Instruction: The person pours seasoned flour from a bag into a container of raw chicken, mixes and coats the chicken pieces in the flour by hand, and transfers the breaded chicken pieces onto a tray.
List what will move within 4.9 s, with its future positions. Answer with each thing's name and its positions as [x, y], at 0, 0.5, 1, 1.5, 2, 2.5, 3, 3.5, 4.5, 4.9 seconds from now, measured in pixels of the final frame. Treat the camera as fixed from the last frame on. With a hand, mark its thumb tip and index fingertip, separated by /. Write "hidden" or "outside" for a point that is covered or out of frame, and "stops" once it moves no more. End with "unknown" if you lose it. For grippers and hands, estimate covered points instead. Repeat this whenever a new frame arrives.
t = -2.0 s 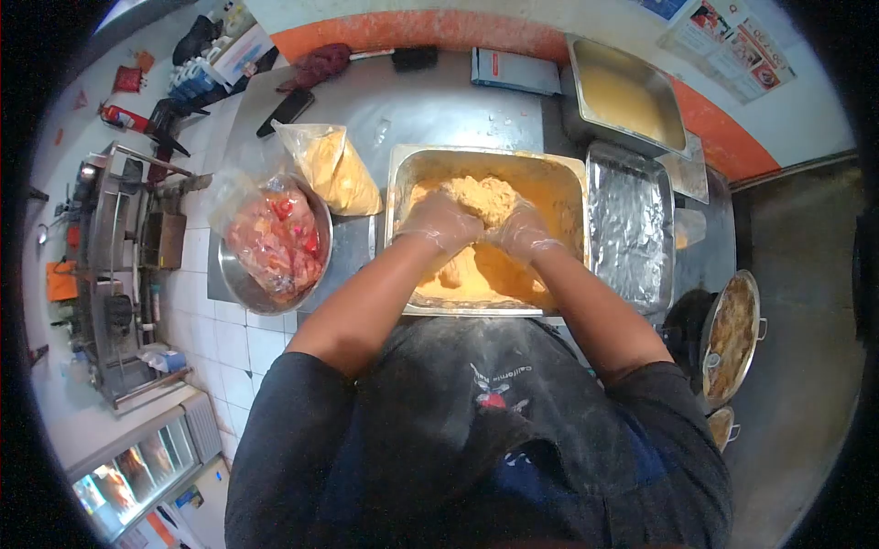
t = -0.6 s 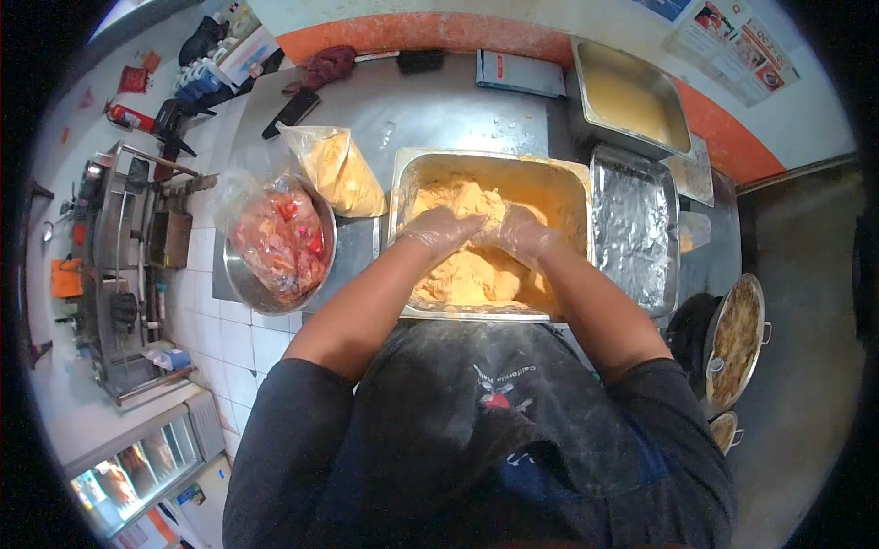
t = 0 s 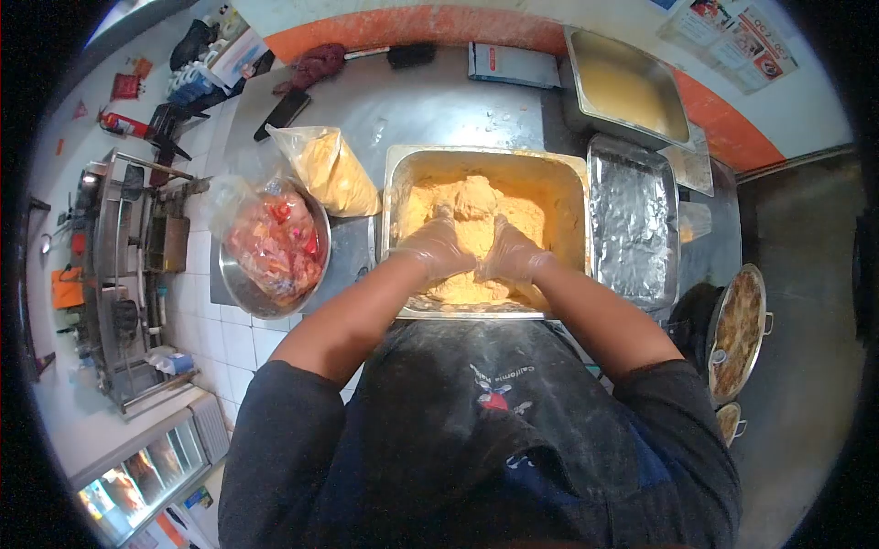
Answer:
left hand: [477, 261]/[443, 208] [460, 218]/[432, 191] [487, 211]/[454, 196] [473, 296]/[448, 220] [466, 255]/[437, 236] [484, 235]/[457, 218] [486, 263]/[459, 231] [467, 234]/[433, 187] [475, 272]/[437, 209] [468, 254]/[431, 206]
right hand: [473, 278]/[491, 218] [505, 212]/[511, 193] [476, 240]/[482, 205] [487, 285]/[514, 247] [498, 244]/[536, 201] [477, 251]/[497, 217] [468, 271]/[481, 243] [485, 250]/[521, 189] [475, 291]/[520, 218] [512, 258]/[535, 211]

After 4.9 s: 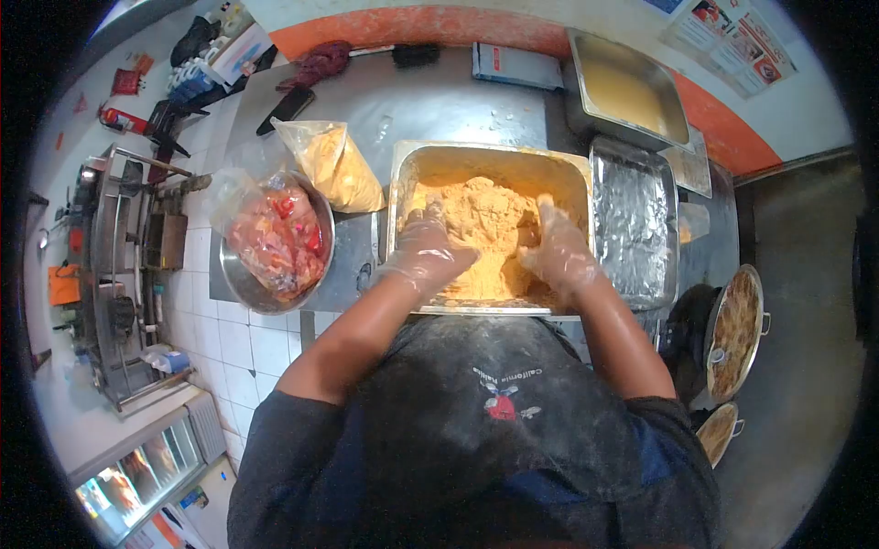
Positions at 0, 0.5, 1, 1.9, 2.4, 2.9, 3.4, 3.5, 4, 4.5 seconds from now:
breaded chicken piece: hidden hidden hidden hidden hidden hidden hidden hidden [505, 213] [533, 228]
left hand: [473, 250]/[436, 202] [481, 215]/[452, 216] [476, 284]/[446, 226] [477, 220]/[463, 185] [461, 210]/[461, 194] [493, 208]/[476, 200] [464, 223]/[438, 190] [464, 233]/[439, 197] [538, 220]/[501, 177] [494, 260]/[462, 225]
right hand: [517, 254]/[540, 209] [486, 249]/[491, 203] [478, 283]/[509, 235] [525, 227]/[523, 216] [491, 233]/[493, 229] [502, 253]/[500, 232] [502, 259]/[493, 252] [524, 257]/[517, 253] [549, 226]/[537, 222] [579, 246]/[571, 242]

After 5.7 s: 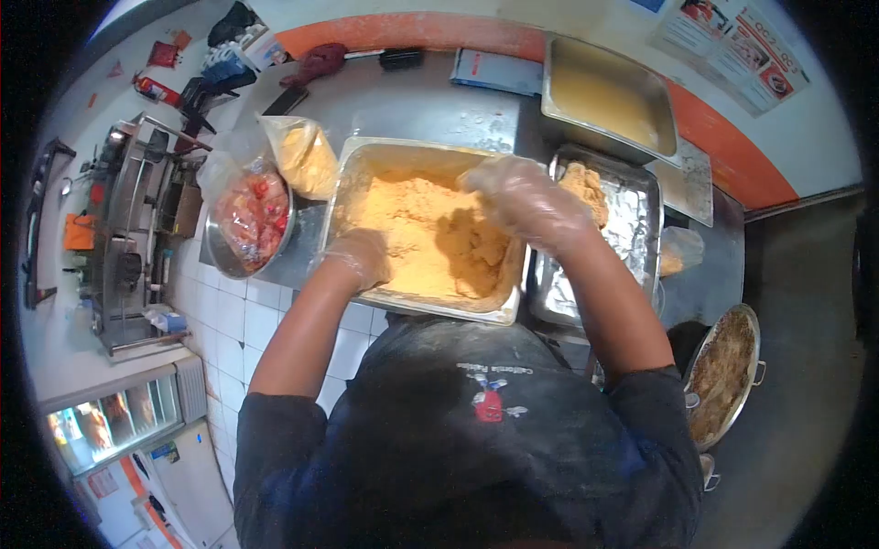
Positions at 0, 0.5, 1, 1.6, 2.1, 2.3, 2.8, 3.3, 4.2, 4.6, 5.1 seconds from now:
breaded chicken piece: hidden hidden hidden hidden hidden hidden [428, 219] [450, 219] [615, 196] stops
left hand: [382, 273]/[369, 262] [352, 237]/[361, 207] [349, 228]/[358, 199] [363, 230]/[366, 212] [359, 230]/[367, 213] [357, 228]/[364, 214] [411, 230]/[425, 210] [395, 251]/[375, 206] [409, 247]/[410, 224] [377, 221]/[374, 208] [365, 194]/[386, 181]
right hand: [488, 190]/[471, 179] [422, 226]/[415, 209] [448, 227]/[451, 205] [451, 234]/[450, 201] [422, 252]/[422, 229] [439, 253]/[440, 234] [405, 229]/[421, 218] [457, 235]/[454, 219] [468, 203]/[465, 204] [466, 211]/[468, 212] [443, 213]/[442, 186]

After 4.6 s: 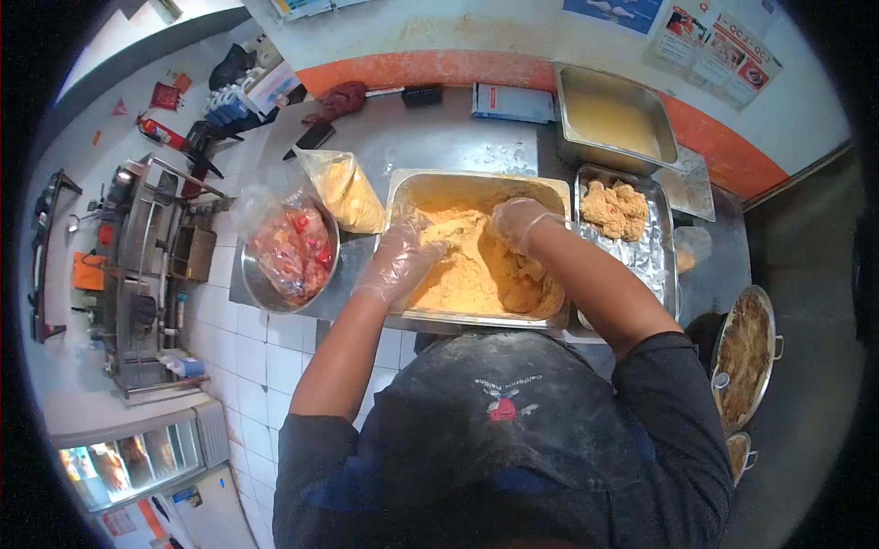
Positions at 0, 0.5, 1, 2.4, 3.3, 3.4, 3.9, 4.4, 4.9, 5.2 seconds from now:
breaded chicken piece: hidden [453, 231] [485, 249] [656, 217] stops
breaded chicken piece: hidden hidden hidden [505, 243] [502, 258] [509, 258] [637, 231] [629, 229] [622, 227] [622, 227]
breaded chicken piece: hidden hidden hidden [471, 235] [451, 271] [453, 274] [610, 241] [597, 243] [608, 250] [608, 250]
left hand: [440, 243]/[433, 233] [429, 219]/[443, 207] [454, 241]/[440, 229] [464, 252]/[471, 225] [443, 276]/[445, 266] [450, 278]/[450, 270] [630, 243]/[629, 225] [498, 270]/[505, 233] [475, 256]/[465, 251] [466, 257]/[463, 238]
right hand: [509, 232]/[509, 234] [500, 232]/[495, 209] [507, 251]/[506, 225] [517, 252]/[513, 246] [513, 270]/[503, 266] [514, 271]/[503, 257] [628, 234]/[635, 219] [611, 230]/[611, 218] [516, 295]/[519, 292] [517, 292]/[520, 290]

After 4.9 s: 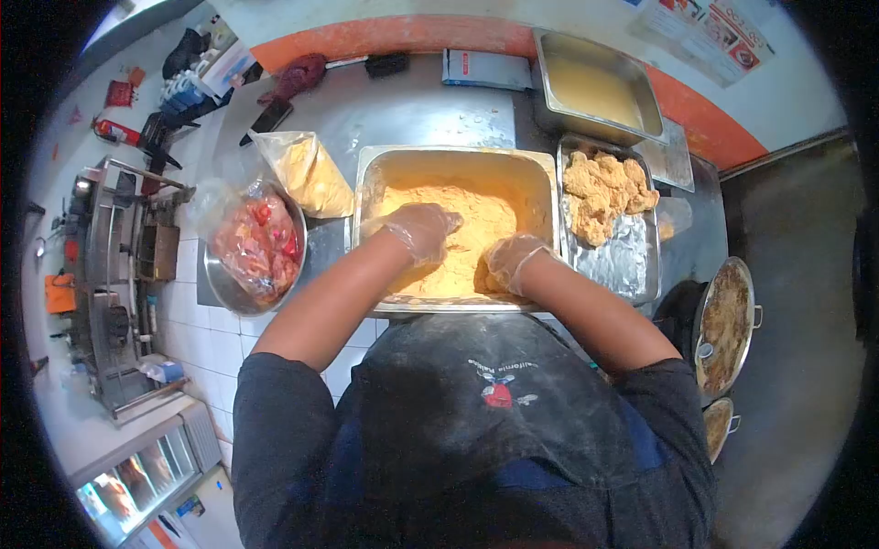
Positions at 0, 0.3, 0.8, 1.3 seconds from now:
breaded chicken piece: [492, 274] [487, 274] [490, 275] [658, 222]
breaded chicken piece: hidden hidden [435, 272] [566, 222]
left hand: [455, 237]/[443, 231] [448, 241]/[442, 219] [436, 277]/[440, 257] [557, 225]/[554, 201]
right hand: [500, 275]/[503, 271] [502, 273]/[504, 269] [499, 280]/[501, 279] [658, 233]/[662, 220]

